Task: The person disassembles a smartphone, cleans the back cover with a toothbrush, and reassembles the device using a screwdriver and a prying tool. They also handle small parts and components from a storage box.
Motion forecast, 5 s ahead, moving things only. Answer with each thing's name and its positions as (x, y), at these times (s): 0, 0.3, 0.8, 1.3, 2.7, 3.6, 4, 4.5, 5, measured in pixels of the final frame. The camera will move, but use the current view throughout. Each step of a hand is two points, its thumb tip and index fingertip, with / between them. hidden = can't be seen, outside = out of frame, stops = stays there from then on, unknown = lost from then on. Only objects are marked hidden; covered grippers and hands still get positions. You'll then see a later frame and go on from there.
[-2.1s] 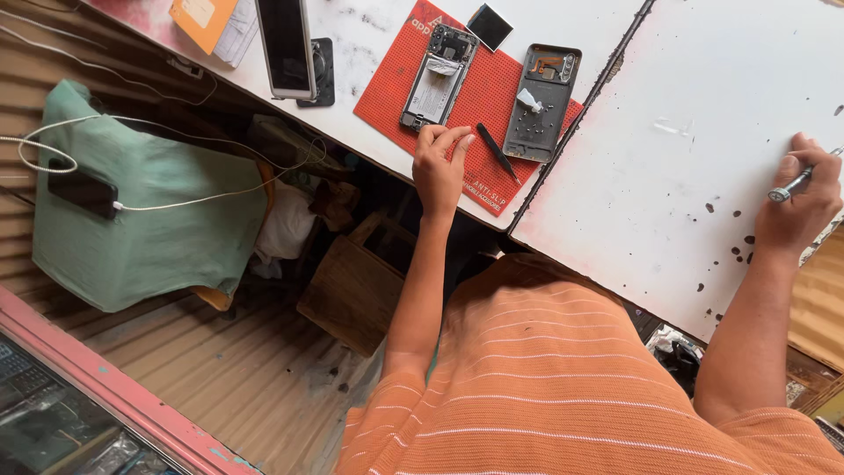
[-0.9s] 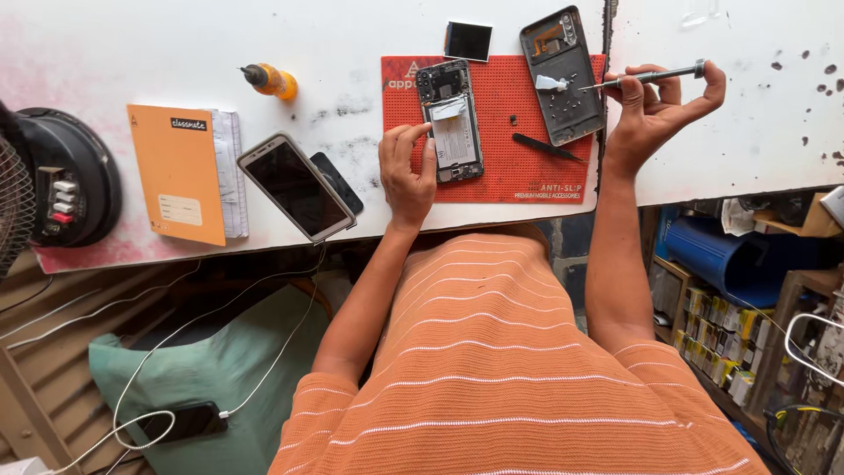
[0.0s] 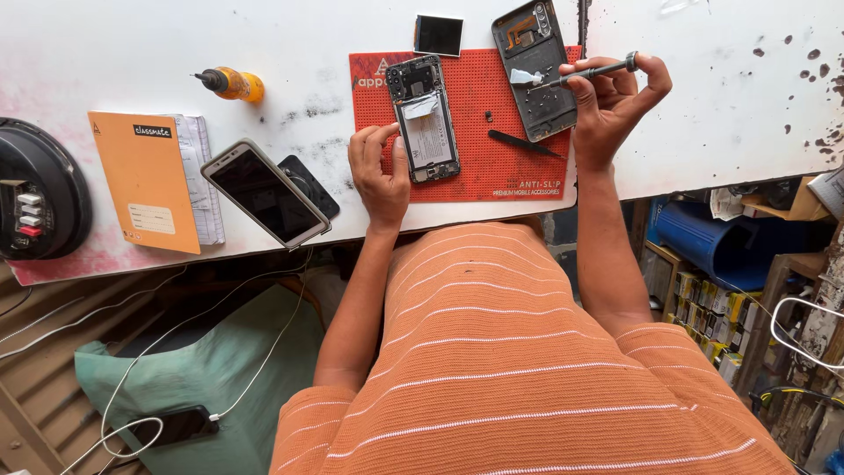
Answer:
precision screwdriver: (587, 74) (584, 76) (605, 74) (619, 85) (539, 132) (520, 143) (471, 172) (461, 182) (459, 188)
left hand: (398, 142)/(396, 130) (397, 143)/(395, 130) (511, 117)/(505, 108) (530, 92)/(522, 94) (452, 144)/(461, 143) (396, 161)/(390, 151) (401, 174)/(414, 179) (405, 173)/(422, 180) (403, 173)/(421, 179)
right hand: (575, 81)/(634, 61) (572, 81)/(629, 60) (593, 79)/(660, 63) (605, 84)/(666, 74) (518, 142)/(583, 118) (504, 152)/(558, 128) (462, 185)/(513, 154) (448, 193)/(496, 174) (445, 194)/(491, 186)

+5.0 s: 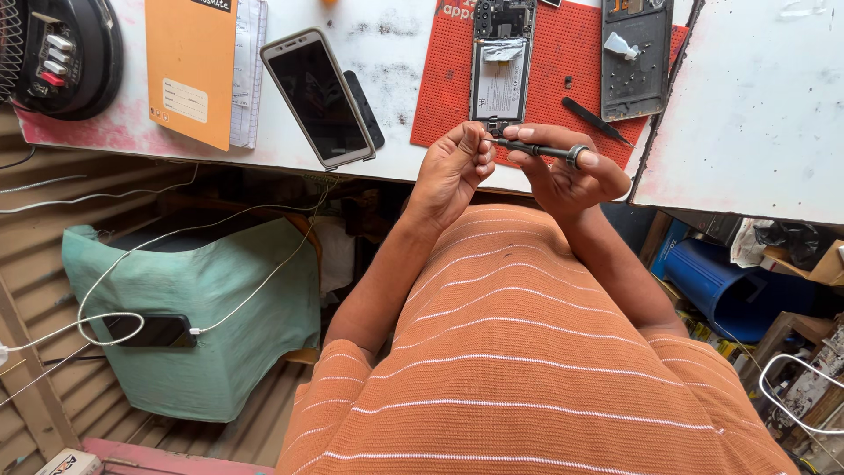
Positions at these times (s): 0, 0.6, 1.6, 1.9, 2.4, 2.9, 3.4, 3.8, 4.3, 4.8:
precision screwdriver: (537, 149) (533, 149) (534, 144) (533, 139) (512, 122) (499, 120) (491, 122) hidden hidden hidden
left hand: (468, 126)/(483, 138) (460, 125)/(474, 136) (465, 125)/(480, 135) (478, 126)/(482, 132) (474, 122)/(478, 123) (466, 132)/(477, 124) (458, 133)/(473, 120) (461, 123)/(482, 103) (494, 143)/(495, 129) (496, 155)/(494, 132)
right hand: (515, 154)/(577, 154) (510, 152)/(576, 151) (509, 151)/(573, 147) (512, 148)/(574, 142) (498, 134)/(536, 117) (488, 129)/(516, 111) (478, 140)/(505, 119) (507, 142)/(503, 122) (509, 169)/(532, 156) (510, 170)/(516, 155)

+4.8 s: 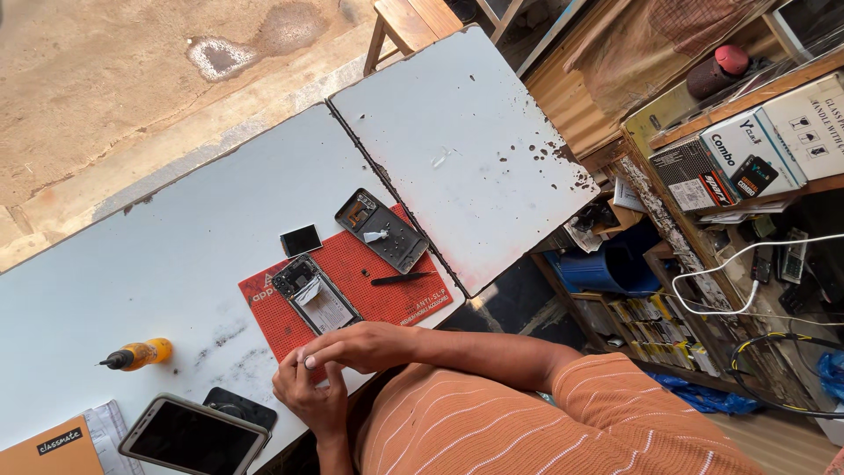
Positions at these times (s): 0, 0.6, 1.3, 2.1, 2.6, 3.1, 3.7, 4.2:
precision screwdriver: hidden hidden hidden (394, 230) (387, 236) (377, 238) (356, 249) (327, 326)
left hand: (328, 359)/(313, 348) (330, 357)/(318, 351) (311, 351)/(302, 346) (297, 351)/(289, 350) (299, 352)/(290, 351) (287, 357)/(281, 356) stops
right hand: (332, 368)/(317, 362) (332, 368)/(318, 359) (319, 355)/(301, 350) (387, 237)/(414, 206) (379, 248)/(399, 220) (373, 247)/(366, 219) (359, 261)/(364, 256) (326, 339)/(327, 332)

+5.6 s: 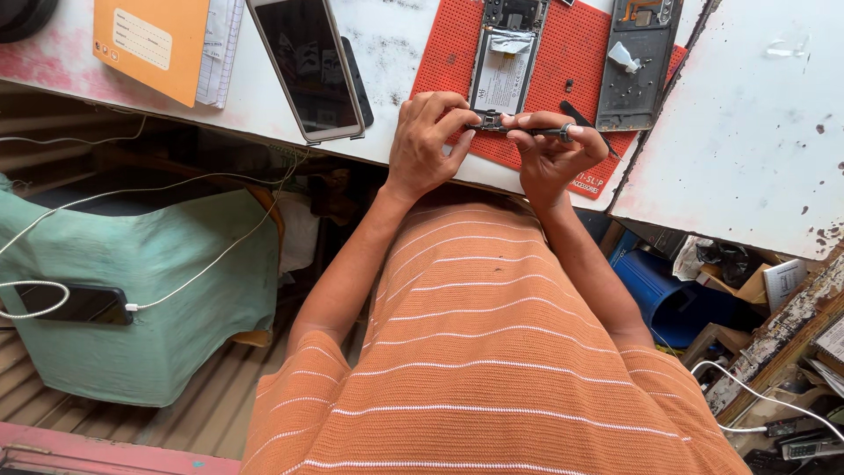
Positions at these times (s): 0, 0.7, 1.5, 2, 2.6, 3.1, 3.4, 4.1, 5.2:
precision screwdriver: (538, 131) (541, 131) (539, 134) (507, 140) (507, 144) (510, 131) (520, 132) (588, 78) (604, 119)
left hand: (473, 132)/(474, 123) (476, 135)/(475, 124) (477, 135)/(476, 127) (462, 129)/(468, 117) (461, 127)/(465, 115) (466, 115)/(470, 104) (466, 115)/(471, 104) (467, 114)/(471, 105) (522, 76)/(519, 60)
right hand: (513, 133)/(567, 126) (516, 134)/(570, 126) (514, 137)/(564, 131) (503, 149)/(529, 142) (497, 150)/(525, 143) (489, 142)/(515, 130) (487, 142)/(512, 131) (540, 108)/(574, 69) (633, 105)/(687, 81)

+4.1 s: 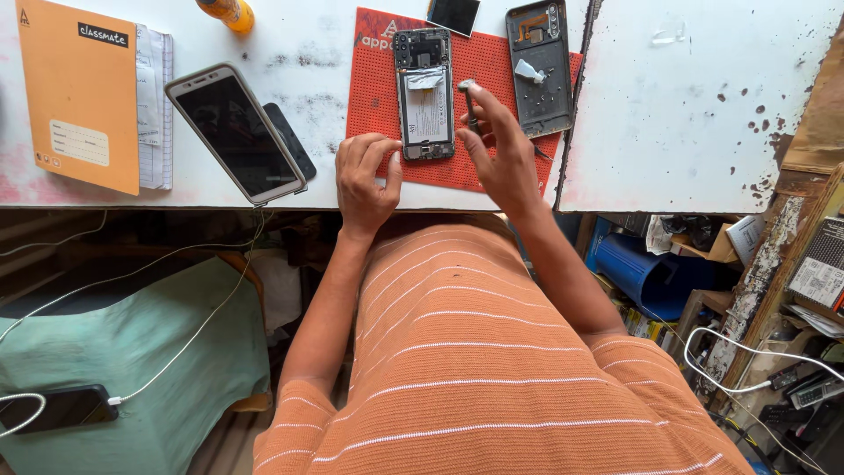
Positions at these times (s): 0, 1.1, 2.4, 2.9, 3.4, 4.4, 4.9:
precision screwdriver: (471, 111) (496, 141) stops
black phone back cover: (541, 67) (536, 71) (544, 81) (431, 115) (407, 96) (424, 100) (409, 107)
left hand: (395, 156)/(396, 148) (430, 115)/(424, 102) (437, 143)/(435, 125) (422, 129)/(421, 100) (437, 112)/(414, 59) (448, 134)/(417, 54) (450, 139)/(390, 59)
right hand: (456, 137)/(472, 99) (541, 113)/(578, 84) (541, 122)/(553, 111) (477, 170)/(493, 113) (459, 125)/(453, 112) (444, 60)/(448, 51) (445, 70)/(452, 75)

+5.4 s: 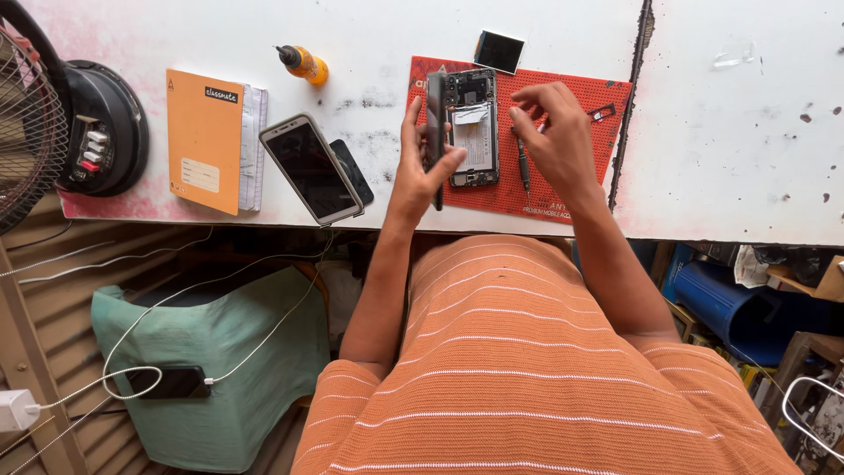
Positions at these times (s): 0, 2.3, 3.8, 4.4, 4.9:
black phone back cover: (435, 137) hidden (572, 212) (570, 198) (565, 175)
green and purple toothbrush: hidden outside (581, 249) (675, 202) (567, 241)
left hand: (461, 153)/(416, 99) (733, 313)/(758, 252) (538, 166)/(590, 149) (551, 169)/(586, 149) (543, 157)/(575, 128)
right hand: (514, 110)/(516, 105) outside (649, 239)/(640, 218) (654, 249)/(644, 230) (604, 268)/(600, 246)

